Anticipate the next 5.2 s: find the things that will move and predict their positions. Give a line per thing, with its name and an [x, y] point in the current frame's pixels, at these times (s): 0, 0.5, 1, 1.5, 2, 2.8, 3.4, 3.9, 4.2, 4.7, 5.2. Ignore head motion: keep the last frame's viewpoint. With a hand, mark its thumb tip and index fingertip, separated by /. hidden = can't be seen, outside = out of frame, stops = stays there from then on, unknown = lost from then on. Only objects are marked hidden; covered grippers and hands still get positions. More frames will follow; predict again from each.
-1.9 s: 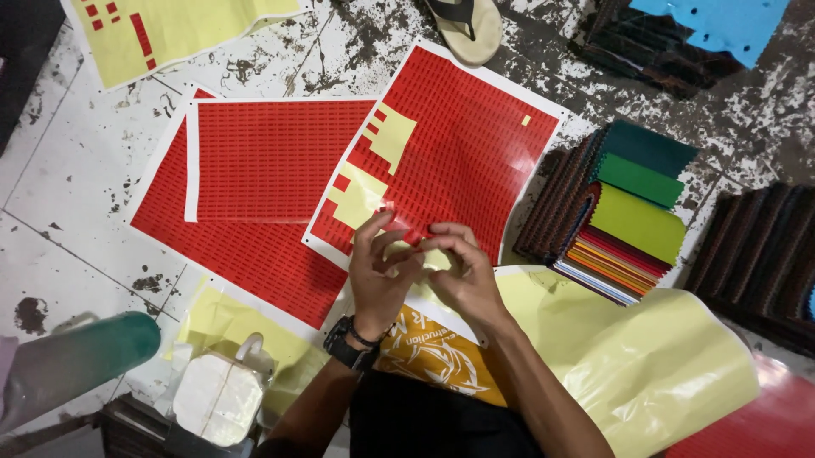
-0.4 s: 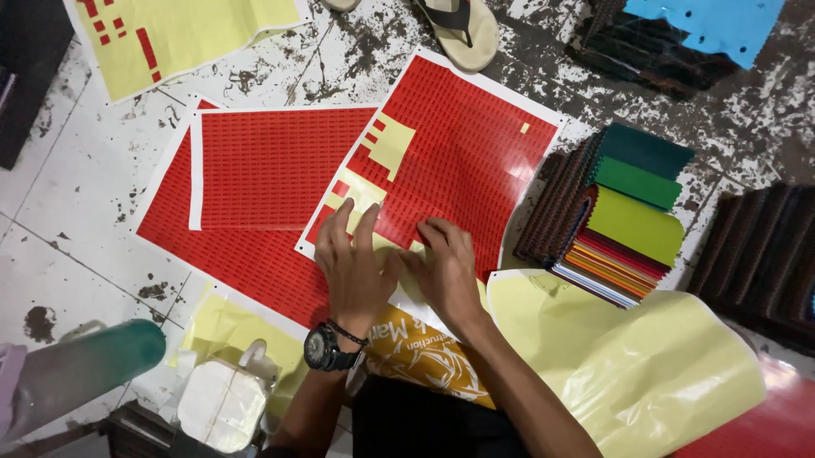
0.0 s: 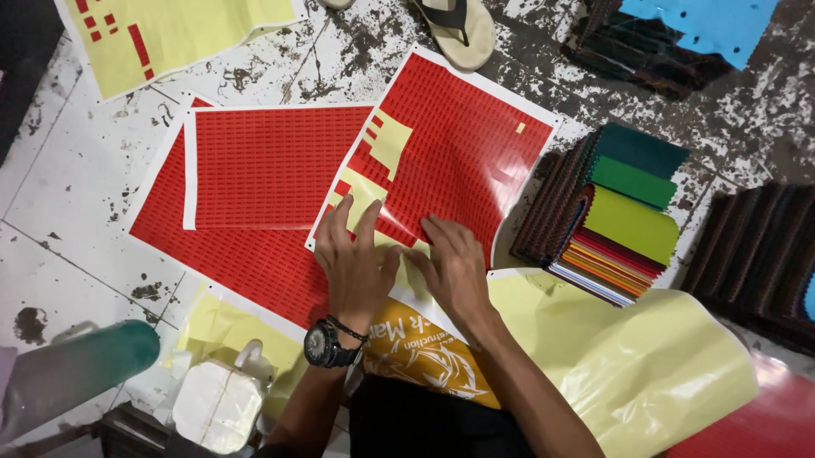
multicolored fabric swatch book: [604, 216] [604, 216] [604, 216] [604, 216] [604, 216] [604, 216] [606, 224] [618, 222] stops
small red sticker: hidden hidden hidden hidden [707, 197] [617, 139] hidden hidden hidden hidden hidden
small red sticker: hidden hidden [456, 143] [747, 152] [726, 148] hidden hidden [617, 121] [631, 145] [621, 147] [618, 140]
left hand: [398, 249]/[379, 206] [398, 248]/[384, 205] [438, 180]/[439, 151] [705, 170]/[714, 192] [708, 168]/[698, 190] [579, 143]/[593, 145] [598, 145]/[611, 143] [585, 136]/[629, 104] [595, 148]/[645, 124] [593, 153]/[638, 122] [569, 146]/[601, 138]
right hand: [406, 252]/[422, 223] [412, 247]/[413, 246] [463, 275]/[471, 271] [724, 230]/[738, 212] [726, 206]/[717, 203] [626, 152]/[622, 154] [633, 155]/[642, 136] [632, 187]/[630, 187] [642, 162]/[636, 152] [632, 161]/[625, 158] [628, 154]/[619, 154]

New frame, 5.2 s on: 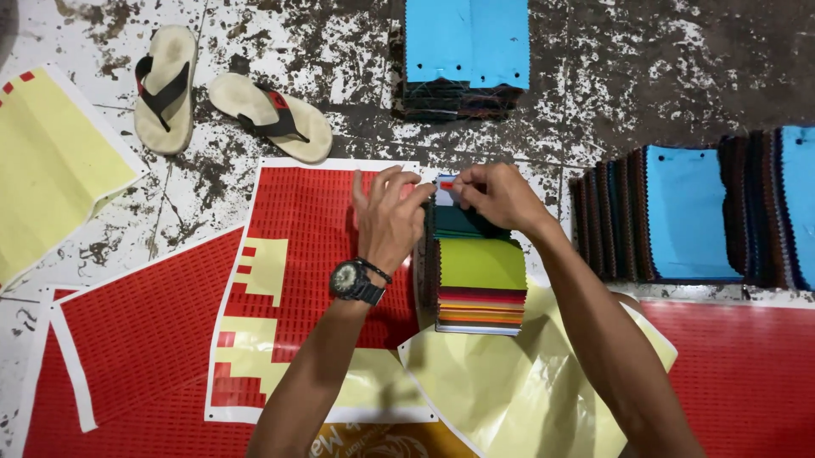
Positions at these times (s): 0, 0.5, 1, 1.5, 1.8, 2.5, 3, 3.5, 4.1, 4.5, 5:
small red sticker: hidden hidden [428, 188] [442, 196] [443, 199] [449, 187] [448, 187] hidden hidden hidden hidden
left hand: [409, 206]/[431, 190] [424, 195]/[442, 191] [402, 192]/[418, 168] [417, 196]/[438, 172] [419, 199]/[440, 174] [419, 203]/[440, 193] [417, 205]/[433, 193] [437, 165]/[447, 155] [447, 167]/[461, 163] [426, 162]/[448, 160] [421, 180]/[430, 169]
right hand: [459, 195]/[455, 196] [463, 192]/[466, 179] [463, 234]/[463, 226] [460, 208]/[454, 206] [459, 211]/[452, 210] [454, 200]/[452, 201] [470, 186]/[477, 190] [457, 213]/[450, 202] [464, 210]/[457, 212] [461, 204]/[457, 204] [460, 194]/[457, 196]

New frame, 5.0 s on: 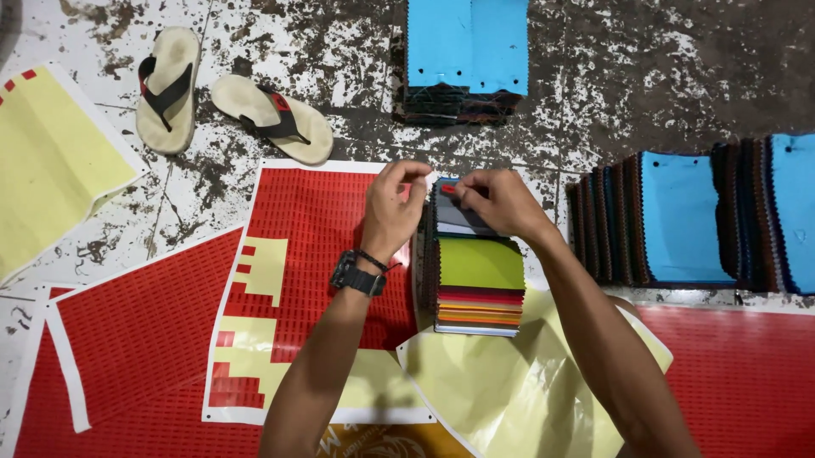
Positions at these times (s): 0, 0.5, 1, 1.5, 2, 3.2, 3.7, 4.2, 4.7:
small red sticker: hidden hidden hidden hidden [458, 206] [447, 189] hidden hidden hidden
left hand: [421, 181]/[430, 171] [428, 201]/[437, 199] [410, 197]/[425, 180] [461, 161]/[469, 153] [432, 158]/[436, 149] [416, 198]/[429, 185] [460, 155]/[471, 152] [420, 168]/[424, 162] [426, 206]/[442, 195]
right hand: [460, 196]/[457, 198] [457, 205]/[454, 201] [474, 184]/[478, 197] [461, 212]/[455, 209] [471, 213]/[463, 213] [466, 184]/[475, 194] [460, 219]/[453, 214] [460, 205]/[458, 204] [456, 208]/[456, 202]

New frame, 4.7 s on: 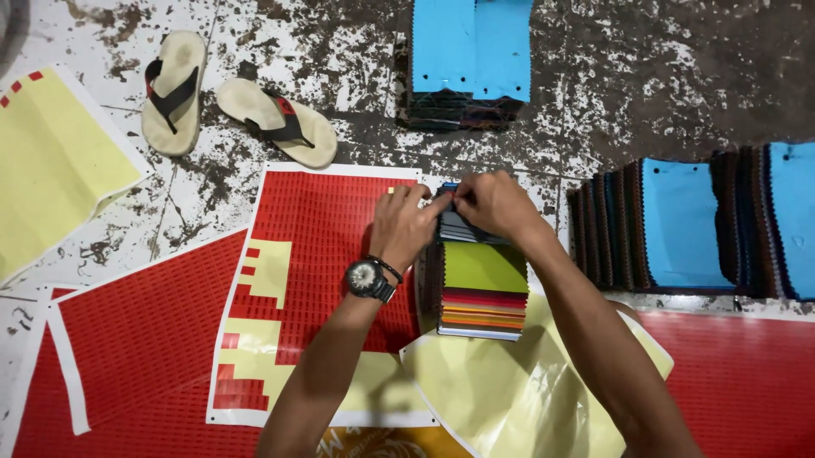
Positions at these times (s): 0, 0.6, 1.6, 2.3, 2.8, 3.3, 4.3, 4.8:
multicolored fabric swatch book: [481, 261] [481, 260] [479, 264] [469, 266] [448, 281] stops
left hand: [430, 211]/[446, 199] [422, 204]/[438, 193] [451, 231]/[461, 222] [436, 229]/[456, 226] [267, 336]/[283, 320] [298, 365]/[298, 344] [297, 371]/[281, 350] [292, 377]/[256, 356]
right hand: [460, 213]/[459, 207] [475, 191]/[483, 197] [492, 243]/[483, 225] [483, 241]/[485, 236] [374, 323]/[360, 310] [313, 362]/[315, 346] [303, 368]/[312, 349] [317, 380]/[307, 361]

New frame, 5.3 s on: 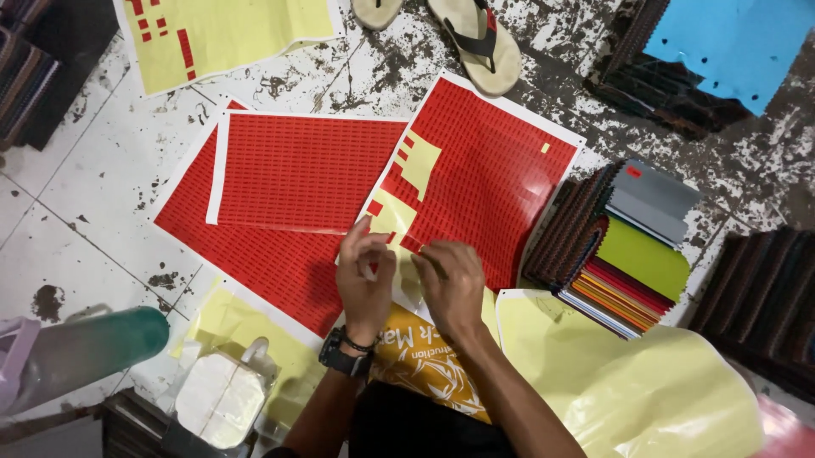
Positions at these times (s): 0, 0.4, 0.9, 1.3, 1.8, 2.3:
left hand: [389, 252]/[365, 217] [417, 264]/[387, 219] [395, 252]/[376, 204] [382, 239]/[356, 211] [384, 242]/[365, 216] [381, 246]/[354, 214]
right hand: [414, 259]/[421, 253] [415, 280]/[422, 253] [409, 255]/[414, 248] [383, 295]/[394, 287] [408, 251]/[411, 238] [416, 264]/[417, 260]

